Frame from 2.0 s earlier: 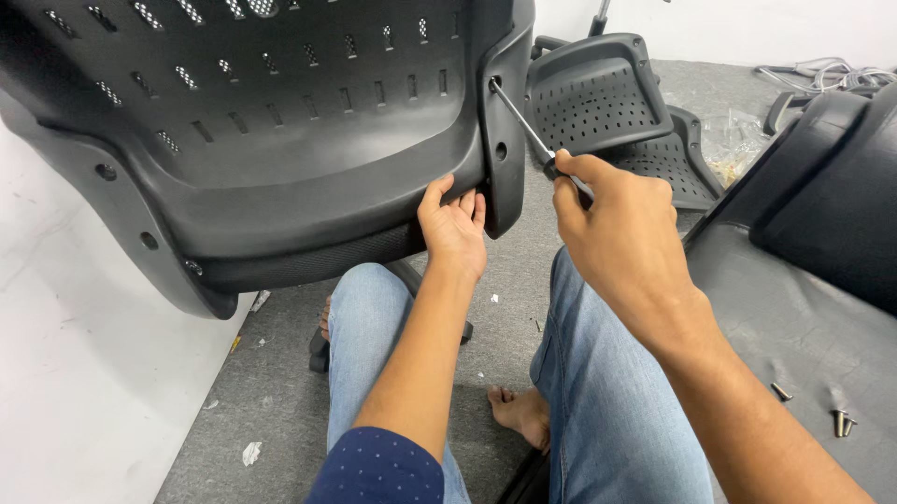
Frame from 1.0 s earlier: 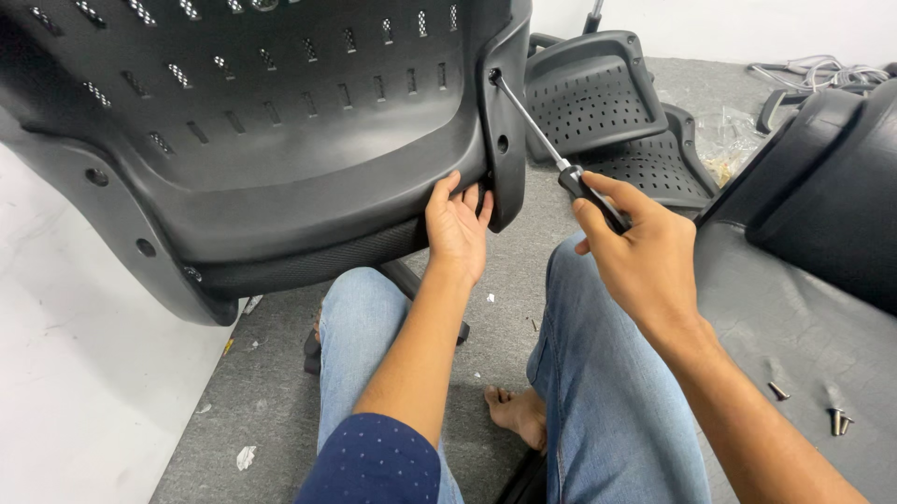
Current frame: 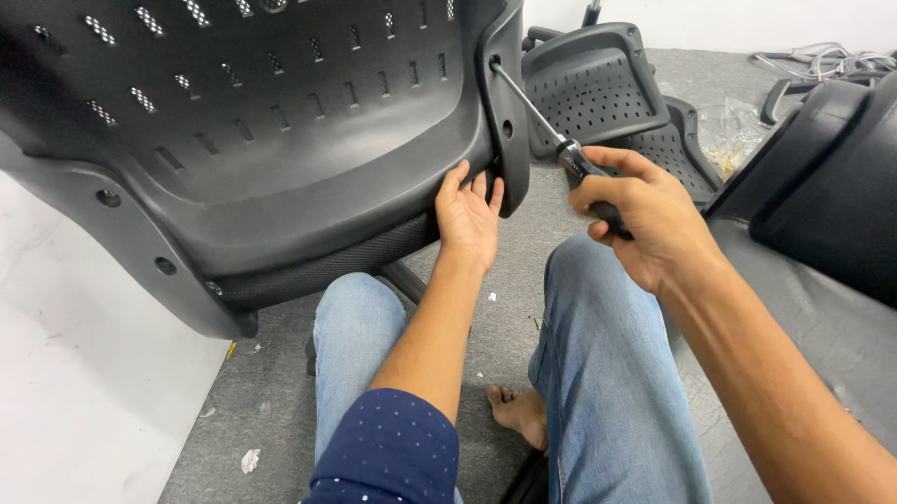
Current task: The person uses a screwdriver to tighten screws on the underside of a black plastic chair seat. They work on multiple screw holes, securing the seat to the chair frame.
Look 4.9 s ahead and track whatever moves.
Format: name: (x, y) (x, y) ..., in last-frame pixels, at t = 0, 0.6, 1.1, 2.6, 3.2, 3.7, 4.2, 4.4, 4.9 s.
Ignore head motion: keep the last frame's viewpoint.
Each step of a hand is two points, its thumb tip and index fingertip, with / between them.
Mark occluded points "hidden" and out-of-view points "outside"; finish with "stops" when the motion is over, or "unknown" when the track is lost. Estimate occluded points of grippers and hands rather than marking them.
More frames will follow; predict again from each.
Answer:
black-handled screwdriver: (568, 151) (562, 146) (567, 147) (554, 168) (554, 156) (558, 157) (539, 158) (543, 157) (556, 157)
left hand: (462, 161)/(471, 150) (460, 161)/(466, 149) (458, 167)/(465, 155) (447, 175)/(458, 158) (451, 175)/(458, 161) (450, 178)/(457, 163) stops
right hand: (577, 187)/(574, 156) (574, 171)/(579, 157) (579, 175)/(586, 157) (565, 200)/(568, 159) (581, 154)/(568, 180) (573, 183)/(580, 149) (547, 172)/(552, 141) (560, 173)/(553, 149) (583, 157)/(569, 172)

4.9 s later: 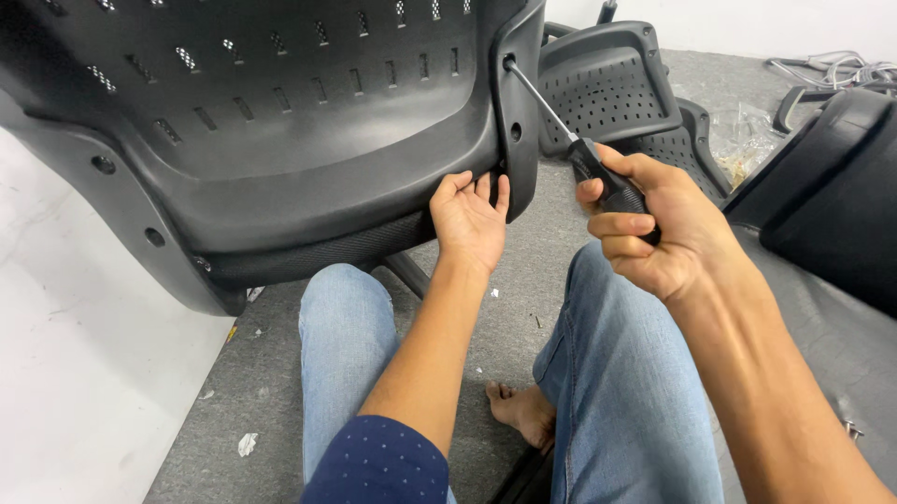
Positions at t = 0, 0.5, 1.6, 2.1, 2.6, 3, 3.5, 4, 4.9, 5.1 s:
black-handled screwdriver: (579, 147) (576, 158) (551, 156) (542, 187) (500, 271) (424, 299) (358, 330) (410, 331) (447, 316) (453, 317)
black office chair: (292, 116) (291, 116) (288, 117) (289, 117) (290, 121) (290, 121) (325, 124) (358, 146) (369, 166) (369, 166)
left hand: (466, 172)/(468, 156) (463, 167)/(473, 152) (462, 168)/(468, 152) (464, 163)/(471, 158) (404, 218)/(410, 214) (210, 224)/(140, 236) (190, 259)/(180, 264) (302, 261)/(260, 237) (343, 282)/(319, 286) (344, 259)/(368, 253)
right hand: (607, 147)/(591, 162) (582, 190)/(596, 151) (571, 166)/(552, 149) (543, 210)/(548, 179) (493, 306)/(506, 274) (431, 334)/(436, 292) (376, 361)/(371, 325) (445, 375)/(424, 341) (472, 359)/(471, 316) (475, 353)/(473, 333)

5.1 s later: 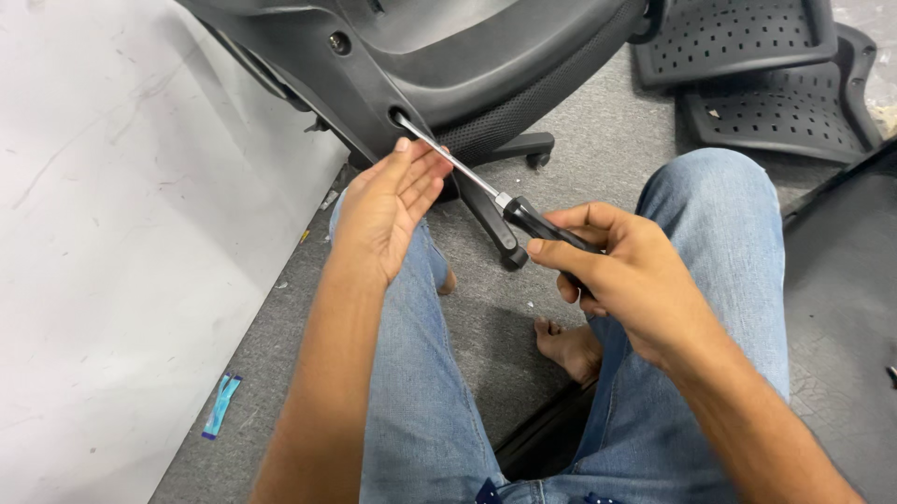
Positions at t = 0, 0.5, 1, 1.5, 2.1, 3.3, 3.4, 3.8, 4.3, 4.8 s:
black-handled screwdriver: (513, 209) (544, 189) (547, 187) (550, 186) (545, 187) (525, 188) (526, 190) (521, 197) (527, 195) (530, 190)
left hand: (407, 135)/(433, 138) (444, 124)/(456, 120) (447, 121)/(461, 115) (450, 120)/(462, 111) (446, 115)/(458, 111) (432, 111)/(447, 106) (430, 111)/(446, 107) (427, 111)/(444, 104) (428, 112)/(445, 106) (458, 123)/(466, 121)
right hand: (532, 247)/(532, 232) (591, 206)/(572, 207) (574, 217)/(572, 199) (614, 191)/(571, 197) (617, 201)/(576, 201) (572, 218)/(561, 207) (573, 206)/(545, 205) (576, 208)/(548, 228) (587, 217)/(559, 224) (557, 243)/(570, 204)

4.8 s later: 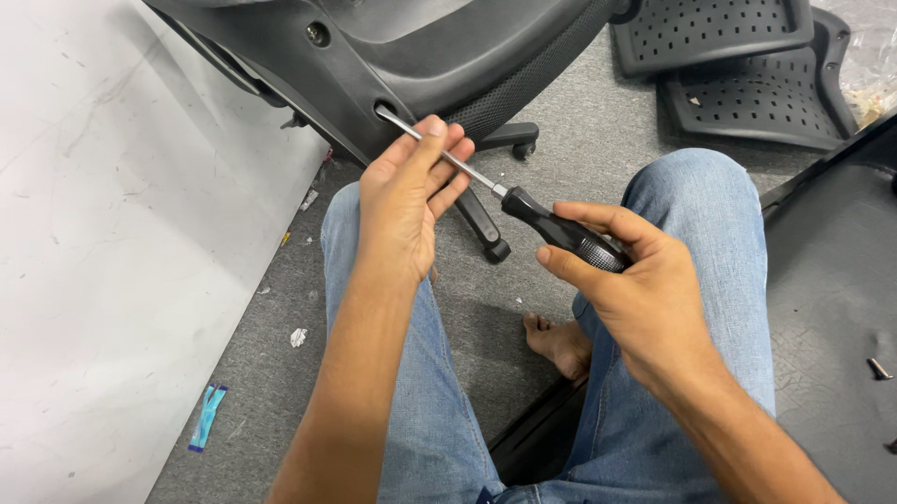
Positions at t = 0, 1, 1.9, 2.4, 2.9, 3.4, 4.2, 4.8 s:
left hand: (433, 131)/(442, 126) (444, 136)/(451, 134) (444, 136)/(455, 136) (449, 139)/(457, 131) (449, 144)/(455, 140) (449, 154)/(455, 146) (452, 155)/(458, 148) (466, 150)/(467, 140)
right hand: (541, 256)/(553, 214) (570, 230)/(543, 228) (574, 234)/(557, 222) (574, 230)/(556, 227) (562, 256)/(558, 225) (553, 273)/(559, 237) (560, 257)/(562, 230) (579, 230)/(568, 209)

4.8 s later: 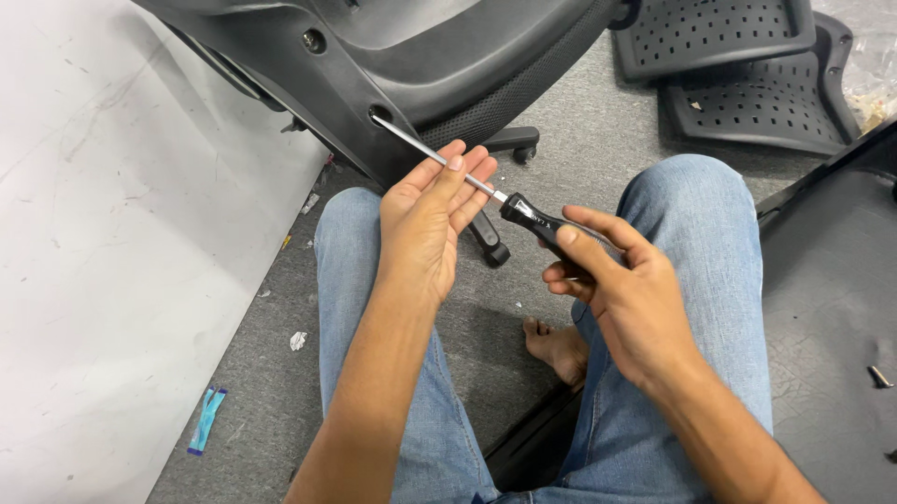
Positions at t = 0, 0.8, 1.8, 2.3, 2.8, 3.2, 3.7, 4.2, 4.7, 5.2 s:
right hand: (571, 236)/(561, 215) (551, 254)/(548, 224) (558, 253)/(556, 224) (562, 246)/(539, 227) (539, 265)/(537, 228) (536, 254)/(525, 235) (529, 267)/(537, 234) (539, 263)/(537, 236) (546, 258)/(561, 227) (546, 259)/(564, 217)

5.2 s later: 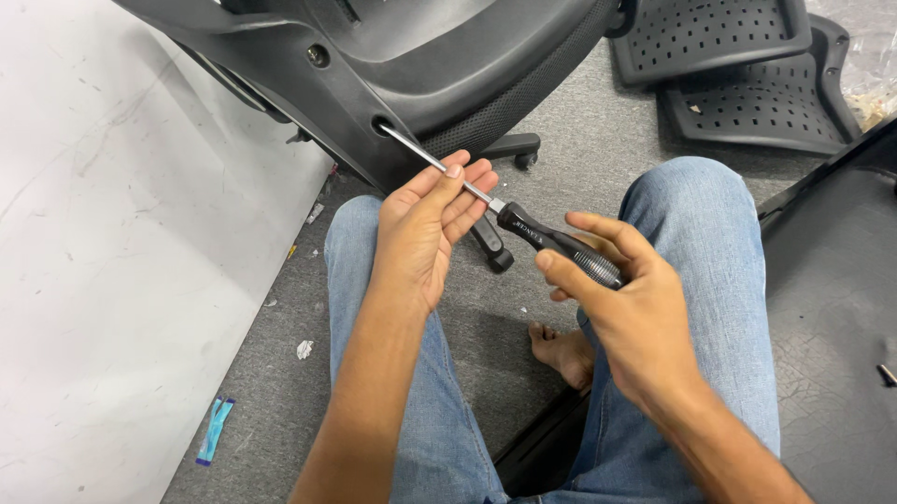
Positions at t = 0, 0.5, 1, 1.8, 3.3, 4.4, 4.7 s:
right hand: (549, 261)/(566, 220) (557, 251)/(555, 230) (547, 251)/(538, 237) (565, 239)/(553, 224) (547, 266)/(555, 235) (547, 266)/(558, 234) (557, 251)/(542, 239)

